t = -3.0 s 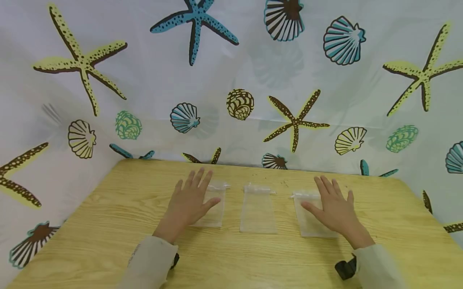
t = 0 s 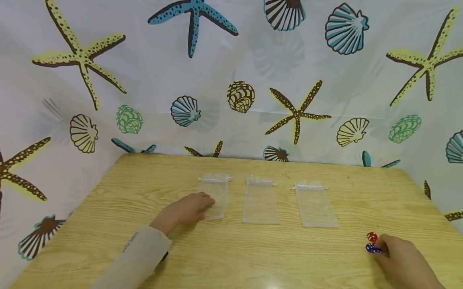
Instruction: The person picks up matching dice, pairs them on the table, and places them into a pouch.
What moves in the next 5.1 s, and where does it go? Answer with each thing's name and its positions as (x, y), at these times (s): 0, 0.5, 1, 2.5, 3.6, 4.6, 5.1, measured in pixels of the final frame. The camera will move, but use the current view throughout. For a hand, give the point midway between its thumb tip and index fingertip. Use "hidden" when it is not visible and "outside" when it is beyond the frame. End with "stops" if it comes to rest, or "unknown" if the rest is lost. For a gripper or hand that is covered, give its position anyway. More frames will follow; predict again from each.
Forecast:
blue die: (377, 250) (349, 239) (308, 233) (264, 250) stops
right hand: (345, 242) (321, 231) (285, 226) (248, 242) (301, 233) (340, 231) (341, 235)

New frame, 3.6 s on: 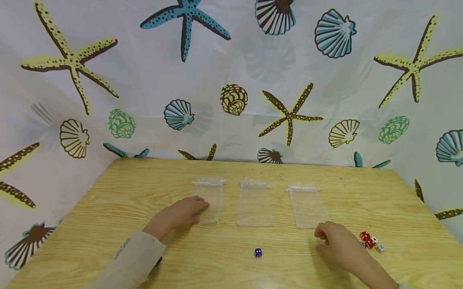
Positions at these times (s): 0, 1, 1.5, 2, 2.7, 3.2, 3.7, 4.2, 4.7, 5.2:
blue die: (363, 245) (362, 246) (361, 246) (352, 242) (314, 236) (288, 239) (272, 245) (265, 251) stops
right hand: (295, 234) (333, 231) (334, 236) (326, 234) (291, 230) (269, 233) (256, 237) (250, 243) (249, 243) (252, 237)

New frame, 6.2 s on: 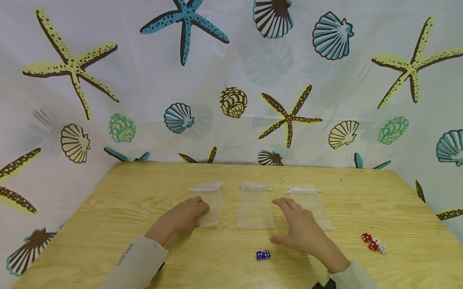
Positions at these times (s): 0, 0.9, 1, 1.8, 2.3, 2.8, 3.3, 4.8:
sheer white drawstring pouch: (207, 205) (203, 208) (204, 207) (222, 195) (240, 196) (253, 200) (256, 203) (268, 201)
left hand: (196, 209) (192, 210) (192, 209) (210, 198) (223, 201) (233, 202) (238, 205) (240, 195)
right hand: (255, 211) (257, 192) (258, 191) unknown

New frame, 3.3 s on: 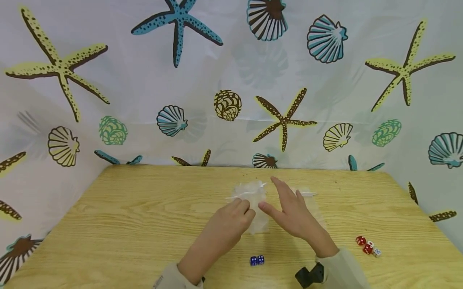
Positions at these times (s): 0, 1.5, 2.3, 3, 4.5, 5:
sheer white drawstring pouch: (250, 207) (262, 205) (256, 212) (252, 213) (256, 202) (255, 201)
left hand: (232, 210) (235, 199) (228, 187) (230, 192) (235, 200) (235, 196)

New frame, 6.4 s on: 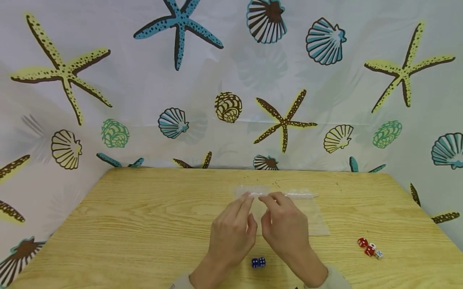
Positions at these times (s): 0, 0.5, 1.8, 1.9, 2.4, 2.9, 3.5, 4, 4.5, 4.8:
blue die: (262, 262) (262, 262) (262, 262) (262, 262) (262, 262) (263, 258) (264, 258) (267, 252) (271, 236) (268, 222)
right hand: (250, 199) (247, 200) (248, 226) (248, 230) (246, 244) (247, 251) (249, 249) (252, 243) (253, 230) (251, 216)

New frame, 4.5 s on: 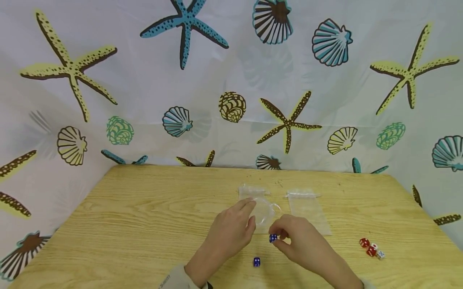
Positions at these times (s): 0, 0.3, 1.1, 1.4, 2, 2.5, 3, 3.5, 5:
blue die: (256, 262) (256, 262) (256, 262) (256, 262) (256, 262) (256, 262) (256, 262) (256, 262) (267, 227)
blue die: (273, 238) (270, 223) (263, 216) (257, 211) (258, 213) stops
right hand: (255, 230) (253, 216) (248, 210) (250, 208) (250, 210) (253, 213) (251, 245) (243, 249) (250, 222)

